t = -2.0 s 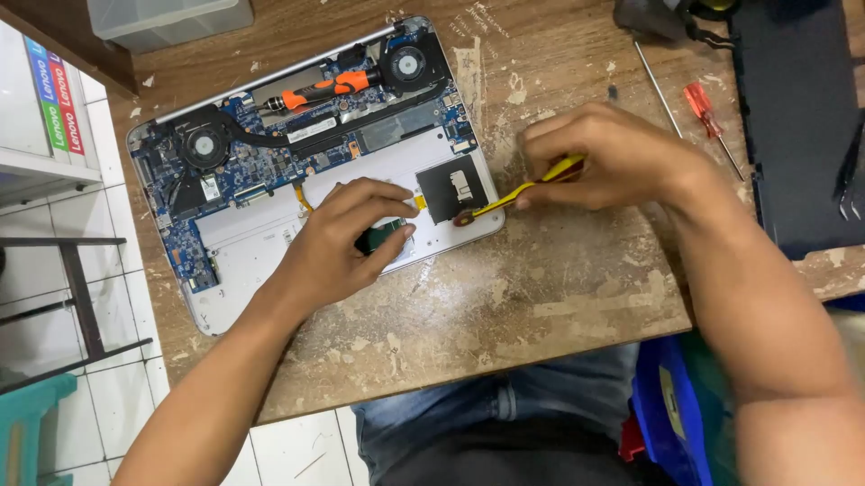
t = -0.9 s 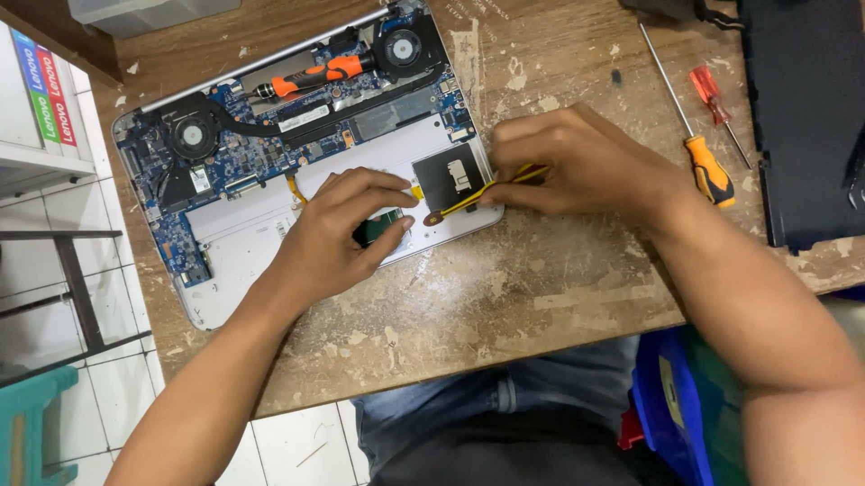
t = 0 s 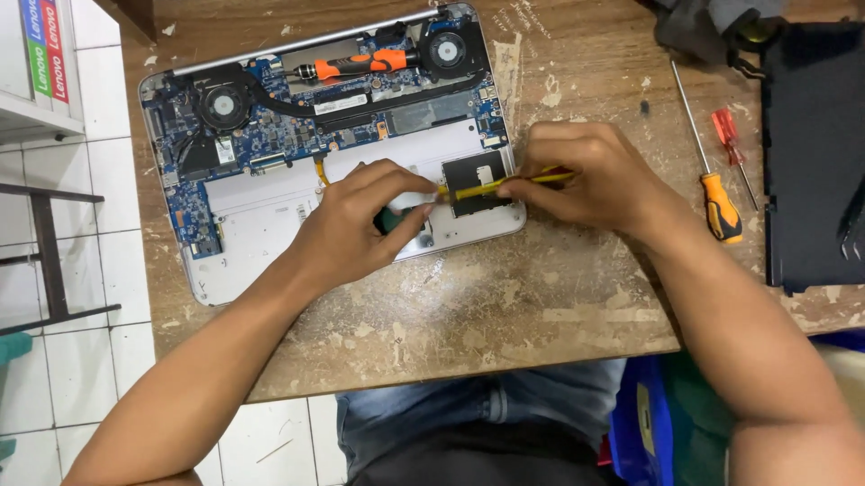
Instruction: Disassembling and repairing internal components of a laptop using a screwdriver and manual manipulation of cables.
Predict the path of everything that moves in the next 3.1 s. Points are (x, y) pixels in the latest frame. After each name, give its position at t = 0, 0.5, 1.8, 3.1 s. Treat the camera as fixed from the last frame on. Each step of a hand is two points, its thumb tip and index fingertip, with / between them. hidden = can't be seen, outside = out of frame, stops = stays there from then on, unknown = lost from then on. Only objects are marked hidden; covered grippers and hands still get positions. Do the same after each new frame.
yellow toothbrush: (503, 184) (506, 166) (563, 155) (548, 111)
white flat ribbon cable: (412, 200) (411, 202) (480, 177) (485, 176)
left hand: (426, 208)/(437, 195) (427, 208)/(439, 199) (450, 278)/(472, 214) (471, 276)/(486, 202)
right hand: (506, 188)/(531, 189) (504, 168)/(528, 172) (561, 149)/(577, 153) (493, 192)/(473, 162)

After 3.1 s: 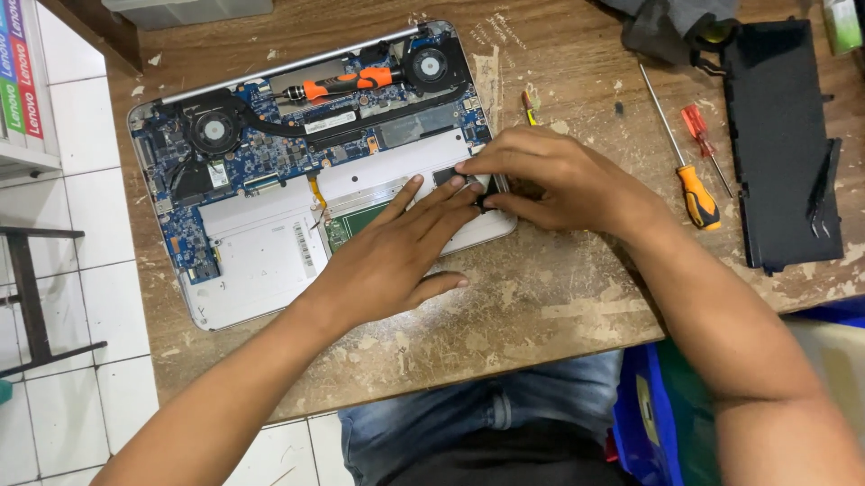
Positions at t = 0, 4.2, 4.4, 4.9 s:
right hand: (484, 199)/(464, 170) (621, 109)/(652, 20) (572, 143)/(587, 65) (479, 181)/(464, 119)

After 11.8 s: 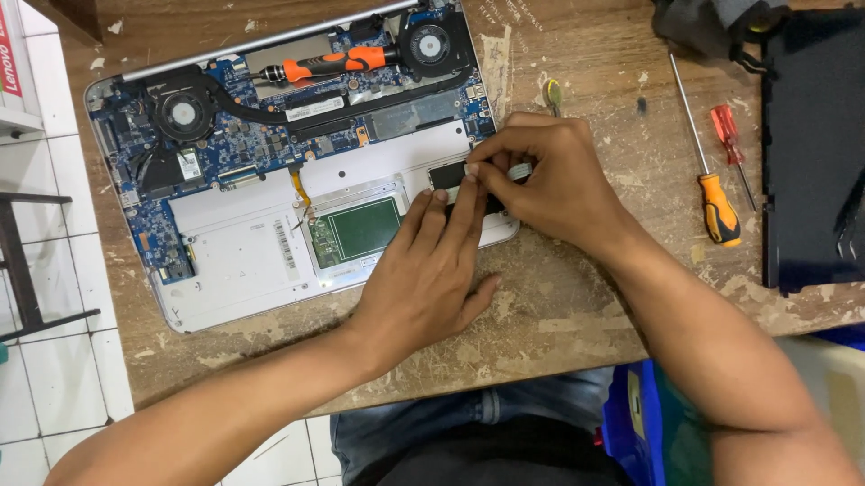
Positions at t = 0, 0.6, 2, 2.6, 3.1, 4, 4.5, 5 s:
left hand: (506, 279)/(478, 197) (504, 278)/(482, 189) (464, 258)/(458, 196) (483, 269)/(478, 186) (497, 282)/(476, 190) (448, 245)/(439, 202) (475, 264)/(466, 180) (484, 258)/(458, 164)
right hand: (475, 167)/(464, 162) (464, 155)/(487, 156) (503, 155)/(497, 154) (488, 178)/(475, 168) (490, 165)/(472, 156) (509, 169)/(491, 164) (517, 167)/(496, 159) (490, 193)/(485, 176)

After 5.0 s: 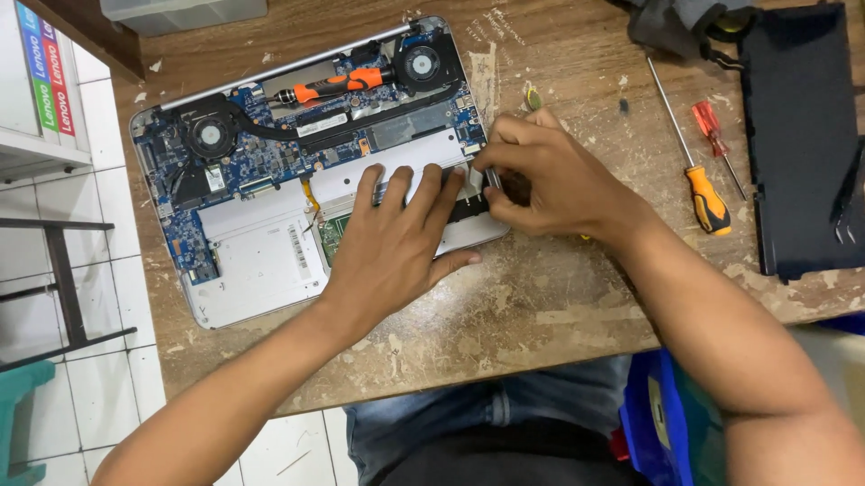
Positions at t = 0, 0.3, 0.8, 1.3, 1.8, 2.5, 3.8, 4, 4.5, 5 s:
yellow toothbrush: (532, 100) (532, 100) (553, 162) (550, 159) (549, 147) (530, 154) (526, 192) (523, 193) (512, 203) (529, 205)
left hand: (483, 255)/(454, 168) (480, 252)/(460, 166) (469, 251)/(470, 183) (455, 254)/(468, 204) (454, 256)/(443, 210) (478, 242)/(473, 176) (424, 217)/(454, 193) (420, 221)/(454, 194) (405, 220)/(444, 186) (406, 216)/(438, 195)
right hand: (485, 194)/(480, 178) (480, 180)/(491, 176) (527, 152)/(548, 161) (558, 169)/(544, 135) (546, 155)/(530, 145) (532, 156)/(531, 165) (534, 200)/(515, 205) (531, 201)/(516, 205) (517, 212)/(506, 216) (543, 214)/(529, 217)

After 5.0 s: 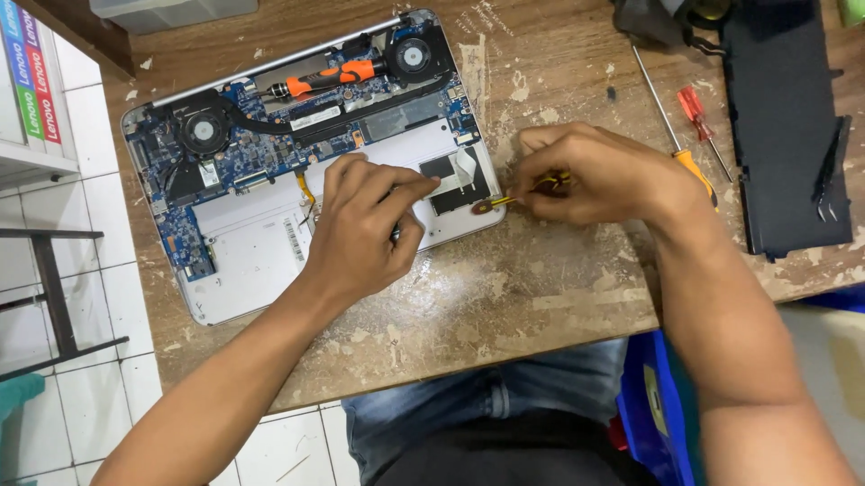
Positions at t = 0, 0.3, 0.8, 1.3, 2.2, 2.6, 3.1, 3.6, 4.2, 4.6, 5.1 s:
yellow toothbrush: (524, 194) (526, 195) (508, 219) (525, 210) (529, 202) (519, 203) (493, 197) (472, 196) (488, 222) (489, 228) (511, 208)
left hand: (403, 210)/(435, 187) (404, 210)/(435, 190) (407, 215)/(438, 193) (406, 217)/(437, 193) (407, 214)/(438, 194) (405, 214)/(438, 188) (441, 259)/(424, 151) (435, 258)/(425, 155) (432, 264)/(429, 158) (436, 261)/(429, 164) (426, 267)/(427, 164)
right hand: (538, 204)/(524, 207) (539, 204)/(525, 205) (514, 222)/(503, 229) (537, 212)/(528, 217) (544, 207)/(531, 213) (522, 214)/(509, 213) (500, 201)/(485, 188) (478, 207)/(476, 198) (501, 232)/(489, 229) (492, 236)/(485, 228) (519, 218)/(512, 214)

